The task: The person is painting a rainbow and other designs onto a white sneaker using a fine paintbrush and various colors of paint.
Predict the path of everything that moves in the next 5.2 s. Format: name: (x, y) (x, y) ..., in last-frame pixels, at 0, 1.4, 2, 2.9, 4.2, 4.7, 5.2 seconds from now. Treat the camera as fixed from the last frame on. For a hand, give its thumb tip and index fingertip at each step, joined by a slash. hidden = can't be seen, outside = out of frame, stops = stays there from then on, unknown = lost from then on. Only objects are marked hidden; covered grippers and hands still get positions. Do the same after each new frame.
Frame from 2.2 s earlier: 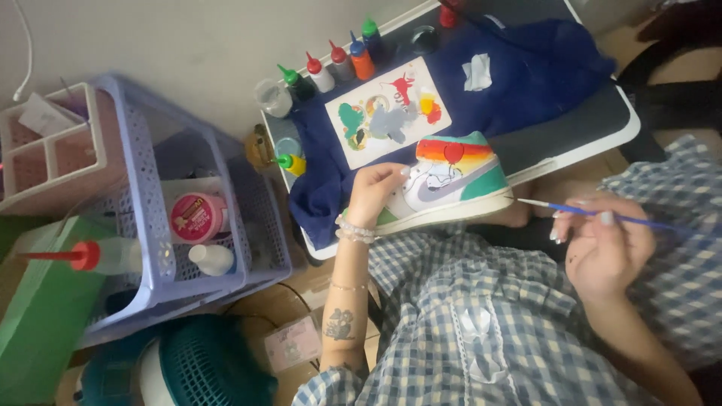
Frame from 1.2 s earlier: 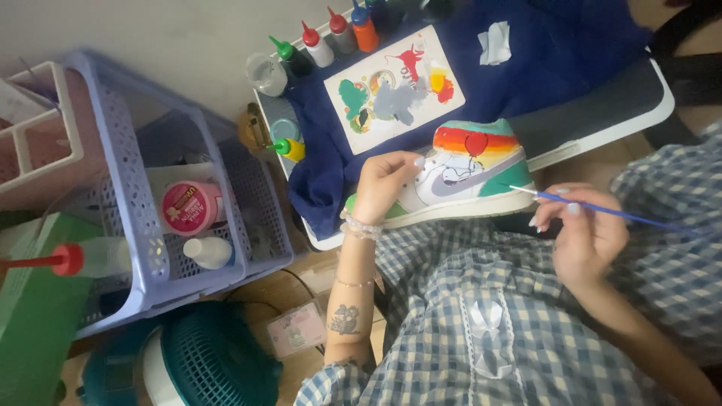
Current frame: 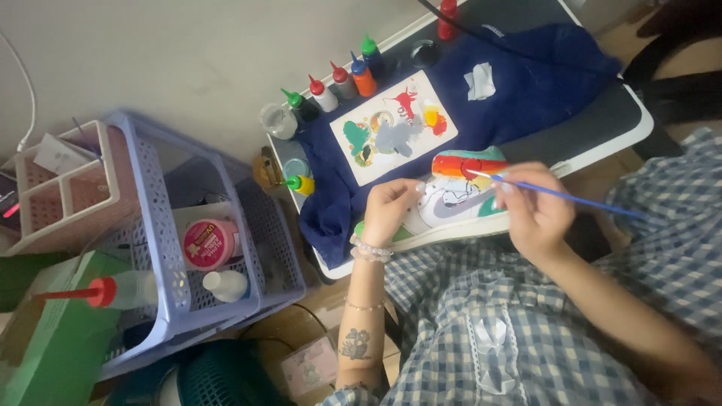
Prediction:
blue fine paintbrush: (555, 194) (521, 194) (524, 195) (433, 43) (421, 25) (398, 48) (352, 58)
right hand: (506, 177)/(505, 180) (472, 177)/(476, 176) (476, 176)/(480, 176) (426, 48)/(427, 47) (419, 33)/(425, 28) (389, 59)/(398, 61) (344, 79)/(340, 74)

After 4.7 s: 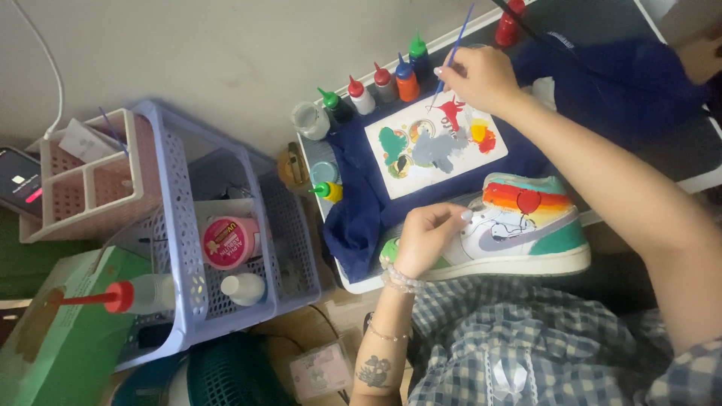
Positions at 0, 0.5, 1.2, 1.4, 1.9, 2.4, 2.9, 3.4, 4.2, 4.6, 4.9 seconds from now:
blue fine paintbrush: (451, 56) (402, 68) (467, 22) (473, 16) (464, 22) (472, 22) (592, 158) (621, 259) (609, 236) stops
white sneaker with painted rainbow: (503, 235) (495, 237) (493, 237) (497, 234) (500, 229) (502, 231) (497, 231) (494, 225) stops
right hand: (440, 68)/(449, 71) (391, 90)/(387, 85) (465, 32)/(468, 29) (478, 37)/(482, 30) (469, 32)/(471, 24) (469, 28)/(474, 28) (517, 152)/(521, 140) (557, 234)/(571, 228) (551, 217)/(565, 214) (541, 212)/(558, 211) (539, 213)/(556, 211)

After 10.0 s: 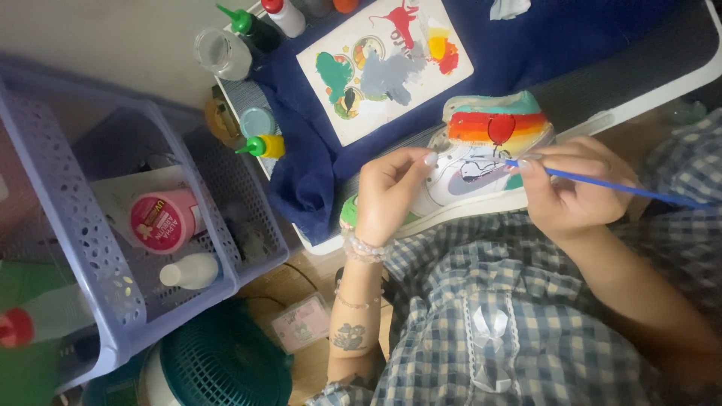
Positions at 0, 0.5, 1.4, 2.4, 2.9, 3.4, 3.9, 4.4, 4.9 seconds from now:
blue fine paintbrush: (600, 183) (600, 184) (601, 183) (618, 168) (562, 23) (221, 32) (177, 40) (146, 6) outside
white sneaker with painted rainbow: (467, 169) (468, 169) (466, 168) (463, 166) (462, 180) (450, 197) (410, 210) (439, 195) (462, 185)
left hand: (427, 162)/(434, 160) (428, 163)/(434, 161) (428, 163)/(434, 159) (424, 161)/(431, 158) (414, 166)/(420, 161) (407, 179)/(415, 172) (388, 180)/(400, 182) (399, 177)/(411, 167) (416, 171)/(424, 166)
right hand: (524, 151)/(549, 153) (526, 154)/(550, 156) (524, 150)/(549, 152) (557, 151)/(574, 148) (523, 30)/(511, 21) (221, 49)/(207, 41) (186, 56)/(199, 47) (147, 5)/(152, 4) outside

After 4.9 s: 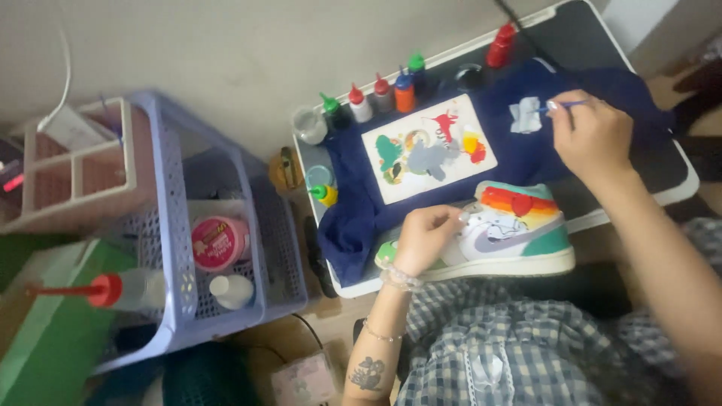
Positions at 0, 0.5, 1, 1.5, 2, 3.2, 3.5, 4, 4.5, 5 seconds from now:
blue fine paintbrush: (561, 106) (555, 107) (559, 111) (561, 107) (537, 102) (297, 97) (286, 108) (387, 71) (492, 50) (491, 51)
white sneaker with painted rainbow: (494, 238) (496, 231) (495, 228) (494, 228) (495, 229) (485, 241) (458, 246) (482, 238) (494, 231) (491, 228)
left hand: (458, 222)/(463, 220) (459, 217)/(464, 217) (460, 213)/(463, 216) (458, 213)/(462, 214) (456, 214)/(464, 213) (452, 221)/(457, 221) (445, 225)/(446, 226) (451, 221)/(457, 219) stops
right hand: (560, 104)/(560, 103) (559, 108)/(558, 103) (558, 113)/(559, 113) (559, 107)/(560, 108) (538, 100)/(535, 98) (295, 104)/(297, 103) (295, 117)/(301, 114) (383, 65)/(386, 71) (489, 54)/(495, 51) (490, 48)/(492, 51)

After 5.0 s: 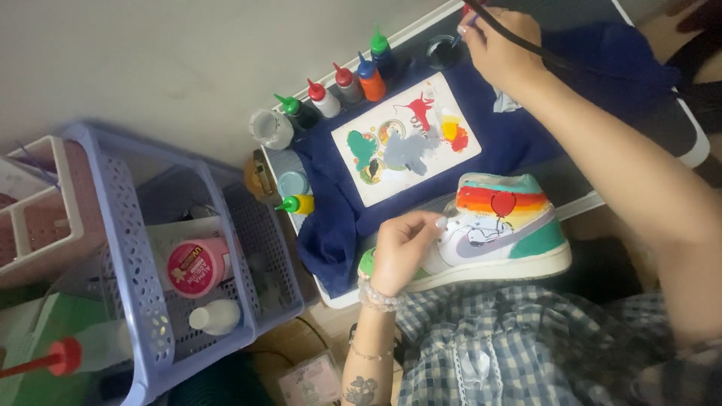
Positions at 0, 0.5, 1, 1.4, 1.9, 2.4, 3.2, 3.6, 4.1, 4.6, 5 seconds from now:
blue fine paintbrush: (466, 27) (470, 21) (469, 22) (477, 14) (473, 15) (468, 22) (483, 18) (478, 128) (591, 241) (604, 265) (591, 261)
right hand: (464, 24)/(468, 27) (468, 20)/(470, 24) (468, 19)/(471, 24) (472, 12)/(481, 18) (466, 12)/(475, 15) (463, 27)/(468, 28) (479, 14)/(487, 16) (477, 126)/(465, 123) (556, 227)/(568, 219) (540, 238)/(552, 234) (532, 234)/(546, 230)

